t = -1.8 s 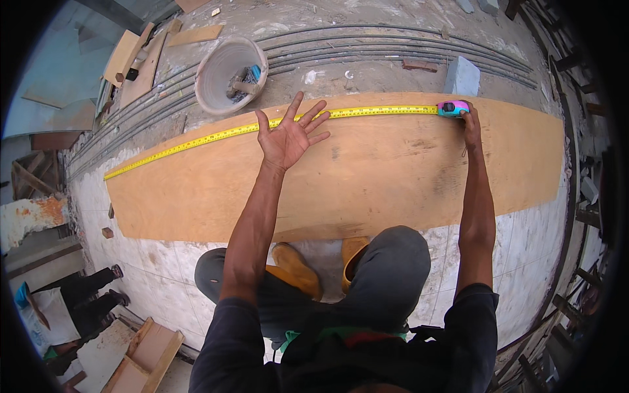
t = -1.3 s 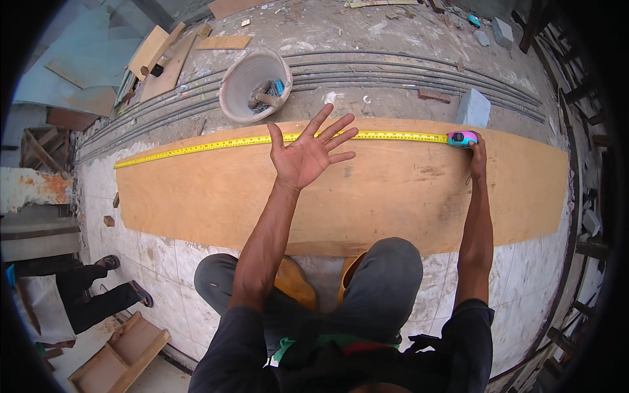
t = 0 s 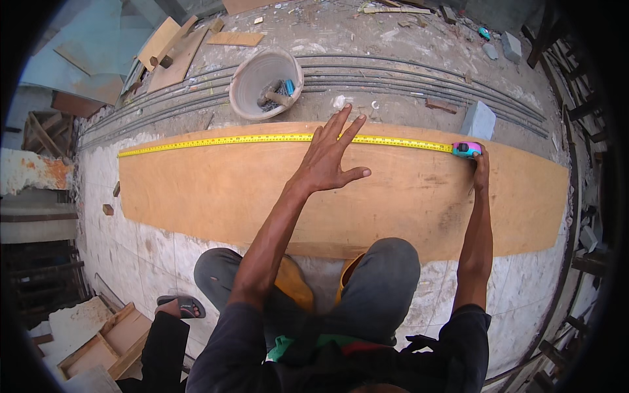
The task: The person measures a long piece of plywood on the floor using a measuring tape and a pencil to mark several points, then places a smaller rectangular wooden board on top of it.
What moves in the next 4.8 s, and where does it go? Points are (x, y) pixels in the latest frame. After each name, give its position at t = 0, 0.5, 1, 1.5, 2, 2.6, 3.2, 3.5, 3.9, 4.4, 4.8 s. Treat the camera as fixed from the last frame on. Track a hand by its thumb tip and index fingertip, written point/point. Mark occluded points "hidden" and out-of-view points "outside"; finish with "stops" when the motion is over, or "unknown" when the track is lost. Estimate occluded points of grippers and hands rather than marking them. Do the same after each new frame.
pink and teal tape measure with yellow blade: (466, 149) (467, 149) (466, 151) (462, 152) (478, 152) (481, 152) (487, 146) (492, 149) (494, 152) (497, 148) (496, 145)
left hand: (368, 173)/(364, 117) (351, 161)/(343, 120) (351, 169)/(349, 139) unknown
right hand: (476, 153)/(475, 142) (477, 152)/(476, 143) (475, 155)/(478, 142) (452, 157)/(470, 146) (470, 155)/(488, 145) (473, 157)/(492, 147) (480, 151)/(496, 143) (485, 154)/(500, 148) (486, 157)/(501, 148) (489, 152)/(505, 142) (489, 149)/(503, 141)

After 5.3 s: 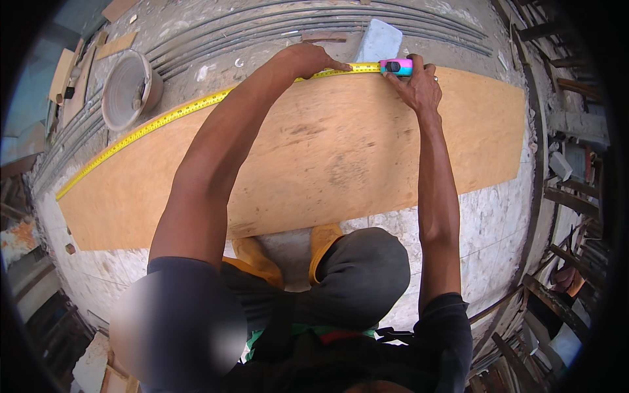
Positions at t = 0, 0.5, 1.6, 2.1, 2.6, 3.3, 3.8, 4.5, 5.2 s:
left hand: (309, 67)/(345, 72) (339, 72)/(365, 75) (345, 71)/(370, 73) (357, 79)/(368, 68) (329, 62)/(372, 71) (366, 81)/(352, 61) (368, 79)/(340, 69) (373, 73)/(339, 66) (370, 71)/(342, 59)
right hand: (388, 75)/(410, 62) (398, 68)/(429, 51) (336, 86)/(336, 82) (336, 91)/(336, 83) (334, 87)/(334, 82) (335, 83)/(334, 79) (335, 89)/(335, 85) (334, 84)/(336, 80) (335, 83)/(337, 79)

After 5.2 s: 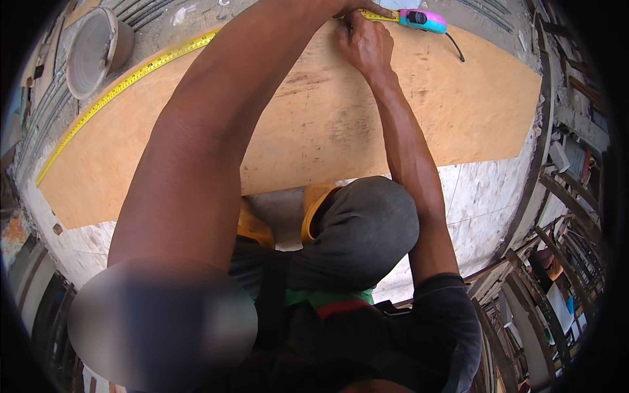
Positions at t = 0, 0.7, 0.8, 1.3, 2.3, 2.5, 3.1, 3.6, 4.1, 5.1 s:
pink and teal tape measure with yellow blade: (422, 21) (422, 20) (421, 20) (422, 20) (421, 20) (419, 19) (416, 20) (402, 16) (338, 66) (355, 162)
short dark pencil: (347, 27) (351, 31) (351, 31) (347, 23) (346, 24) (346, 22) (412, 33) hidden hidden hidden
left hand: (387, 19)/(351, 1) (395, 21)/outside (393, 18)/outside (395, 18)/(364, 7) (391, 20)/(346, 10) (391, 16)/(350, 7) (322, 4)/(388, 20) (316, 7)/(368, 2) (233, 69)/(233, 64) (168, 180)/(163, 174)
right hand: (344, 27)/(346, 22) (343, 28)/(348, 24) (343, 27)/(348, 24) (347, 26)/(351, 18) (343, 24)/(347, 22) (344, 23)/(348, 19) (406, 36)/(409, 30) (398, 28)/(415, 13) (334, 78)/(347, 54) (368, 157)/(371, 140)

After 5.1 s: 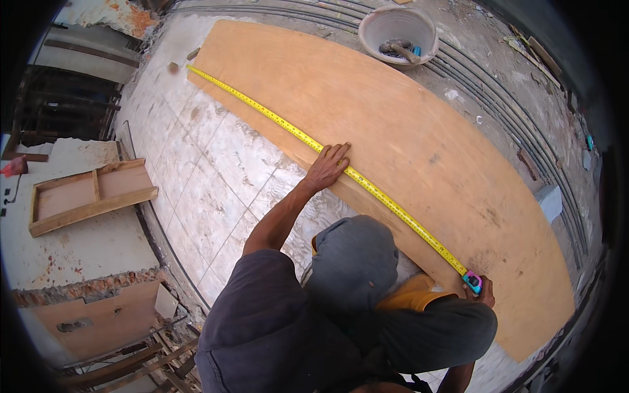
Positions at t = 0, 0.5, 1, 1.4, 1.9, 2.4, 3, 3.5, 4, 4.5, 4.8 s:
pink and teal tape measure with yellow blade: (473, 282) (481, 281) (493, 284) (493, 280) (498, 276) (523, 249) (536, 223) (536, 222) (538, 220) (538, 228) (521, 252)
left hand: (342, 168)/(345, 161) (357, 152)/(363, 145) (384, 141)/(391, 136) (384, 141)/(388, 136) (384, 140)/(388, 132) (401, 140)/(410, 114) (410, 144)/(419, 117) (411, 144)/(419, 117) (413, 142)/(420, 117) (409, 109)/(418, 102) (390, 137)/(392, 127)
right hand: (466, 288)/(479, 278) (476, 284)/(488, 277) (486, 287)/(498, 281) (486, 284)/(499, 278) (491, 281)/(504, 273) (513, 252)/(527, 247) (530, 227)/(543, 223) (531, 225)/(545, 222) (532, 221)/(544, 221) (534, 230)/(544, 227) (517, 256)/(529, 249)

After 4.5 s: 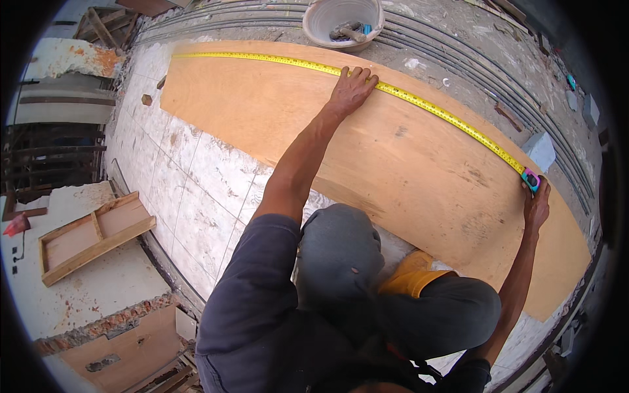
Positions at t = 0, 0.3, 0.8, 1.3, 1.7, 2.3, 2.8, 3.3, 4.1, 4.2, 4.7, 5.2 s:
pink and teal tape measure with yellow blade: (531, 180) (517, 208) (494, 251) (485, 258) (483, 259) (481, 259) (476, 265) (474, 266) (470, 270) (473, 271) stops
left hand: (368, 88)/(375, 79) (354, 120)/(354, 110) (341, 168)/(337, 154) (335, 179)/(332, 165) (331, 179)/(329, 166) (334, 188)/(331, 164) (400, 190)/(419, 189) (424, 242)/(454, 249) (429, 240)/(463, 261) (431, 241)/(464, 262) (435, 242)/(468, 264) unknown
right hand: (528, 183)/(539, 177) (516, 213)/(527, 204) (494, 255)/(505, 245) (485, 264)/(496, 252) (482, 264)/(494, 252) (476, 265)/(490, 255) (471, 272)/(486, 262) (470, 273)/(482, 264) (469, 277)/(478, 268) (471, 279)/(480, 270) (466, 280)/(486, 275) (437, 272)/(435, 271)

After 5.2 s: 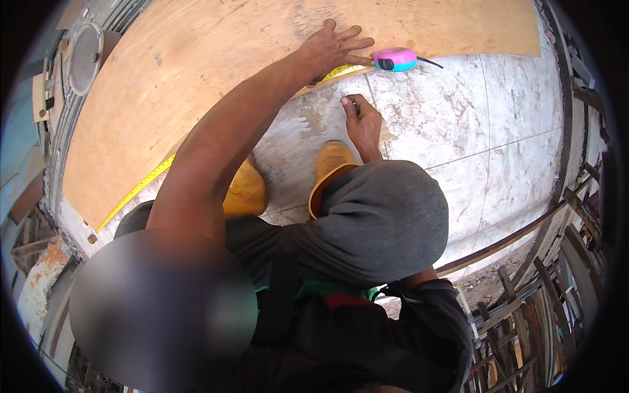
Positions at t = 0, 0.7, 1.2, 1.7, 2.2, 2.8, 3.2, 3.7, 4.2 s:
short dark pencil: (351, 100) (343, 85) (343, 85) (340, 82) (346, 89) (341, 83) (341, 81) (348, 86) (342, 83)
right hand: (348, 100)/(348, 101) (341, 84)/(344, 83) (341, 84)/(341, 82) (337, 87)/(342, 89) (348, 95)/(351, 98) (341, 85)/(345, 89) (341, 84)/(346, 88) (345, 86)/(351, 91) (341, 85)/(346, 87)

